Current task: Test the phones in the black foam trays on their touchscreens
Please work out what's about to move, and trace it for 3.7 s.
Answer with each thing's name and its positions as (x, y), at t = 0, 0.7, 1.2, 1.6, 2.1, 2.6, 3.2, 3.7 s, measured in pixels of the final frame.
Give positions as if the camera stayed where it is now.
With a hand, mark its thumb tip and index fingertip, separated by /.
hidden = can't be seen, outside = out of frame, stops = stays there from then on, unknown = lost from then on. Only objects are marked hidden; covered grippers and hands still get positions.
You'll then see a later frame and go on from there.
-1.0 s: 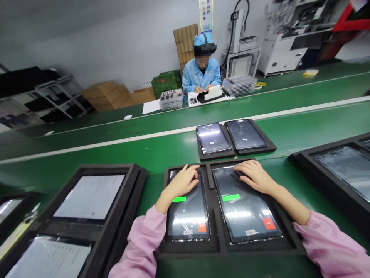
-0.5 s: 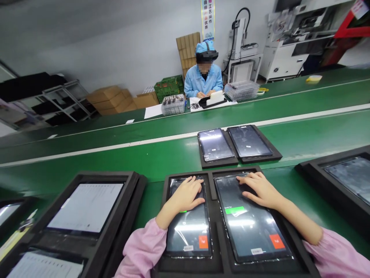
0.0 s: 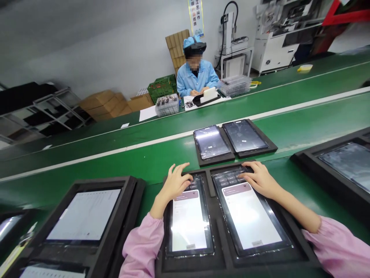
left hand: (190, 178)/(191, 180) (194, 173)/(200, 173) (191, 172)/(198, 170) (197, 184)/(200, 171) (202, 182)/(203, 175) (205, 184)/(203, 174) (195, 183)/(197, 175) (200, 223)/(195, 204)
right hand: (245, 176)/(239, 177) (241, 163)/(246, 171) (232, 169)/(242, 163) (238, 183)/(243, 166) (264, 185)/(255, 179) (267, 189)/(259, 184) (265, 185)/(257, 180) (260, 197)/(251, 203)

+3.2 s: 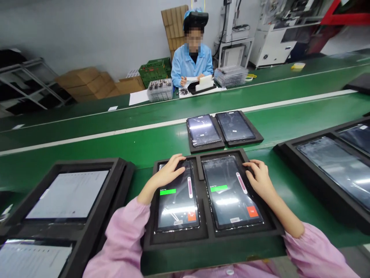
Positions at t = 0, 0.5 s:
left hand: (184, 168)/(187, 161) (187, 204)/(183, 187)
right hand: (248, 171)/(242, 167) (243, 181)/(234, 187)

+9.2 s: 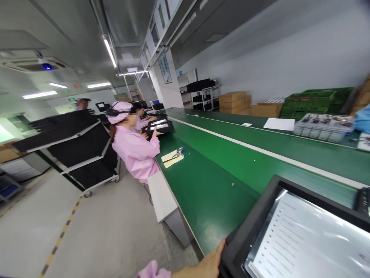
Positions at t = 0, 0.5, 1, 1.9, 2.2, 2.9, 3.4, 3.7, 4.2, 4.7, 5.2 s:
black foam tray with two tablets: (324, 243) (360, 277) outside stops

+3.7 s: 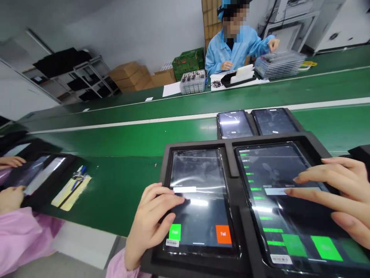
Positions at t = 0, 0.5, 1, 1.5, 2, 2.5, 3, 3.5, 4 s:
left hand: (174, 210)/(184, 199) (173, 197)/(178, 198) (210, 153)/(214, 150) (213, 160)/(218, 157) (223, 165)/(210, 168) (204, 147)/(204, 147) (213, 141)/(216, 148) (205, 146)/(211, 144) (212, 156)/(213, 144)
right hand: (330, 219)/(287, 195) (296, 210)/(269, 193) (297, 187)/(271, 182) (287, 151)/(269, 145) (304, 152)/(281, 155) (296, 136)/(282, 149) (279, 136)/(291, 147) unknown

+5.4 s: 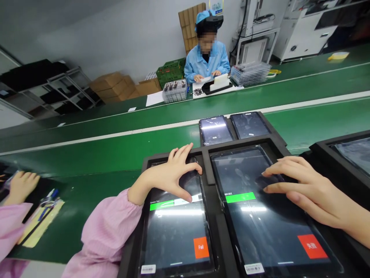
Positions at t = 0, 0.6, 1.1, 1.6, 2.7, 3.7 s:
left hand: (194, 206)/(199, 176) (200, 180)/(198, 173) (199, 178)/(199, 177) (198, 172)/(199, 178) (197, 169)/(199, 173) (197, 173)/(198, 166)
right hand: (283, 194)/(265, 195) (284, 190)/(264, 197) (283, 186)/(265, 194) (289, 164)/(279, 166) (289, 167)/(272, 162) (282, 161)/(268, 153)

